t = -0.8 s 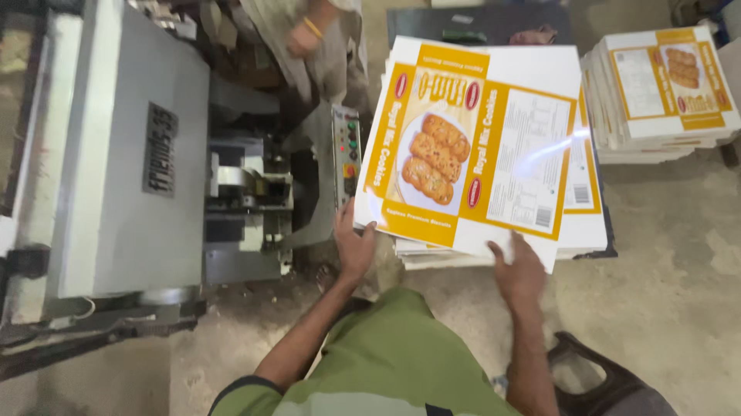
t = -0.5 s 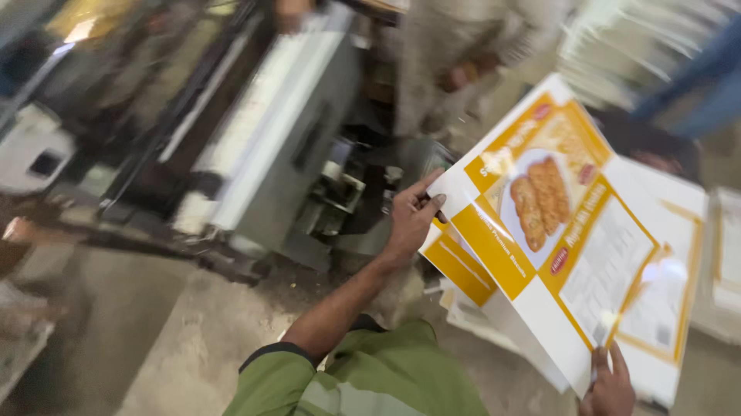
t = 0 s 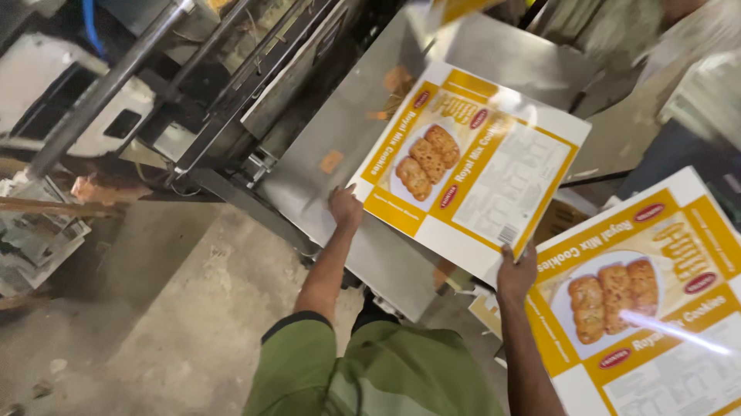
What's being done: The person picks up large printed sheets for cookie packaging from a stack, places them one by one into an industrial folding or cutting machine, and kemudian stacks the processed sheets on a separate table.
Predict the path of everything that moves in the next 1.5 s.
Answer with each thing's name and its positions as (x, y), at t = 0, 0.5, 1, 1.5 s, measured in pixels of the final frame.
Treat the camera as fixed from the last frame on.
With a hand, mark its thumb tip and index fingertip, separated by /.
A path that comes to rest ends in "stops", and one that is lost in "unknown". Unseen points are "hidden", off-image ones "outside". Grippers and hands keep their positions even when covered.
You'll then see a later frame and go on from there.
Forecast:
printed cookie packaging sheet: (470, 169) (434, 145) hidden hidden
printed cookie packaging sheet: (660, 314) (660, 314) (680, 317) (697, 342)
left hand: (354, 193)/(355, 180) (322, 174)/(316, 168) (489, 256)/(485, 241) (535, 280)/(534, 255)
right hand: (508, 247)/(527, 237) (473, 235)/(479, 224) (592, 382)/(631, 381) outside

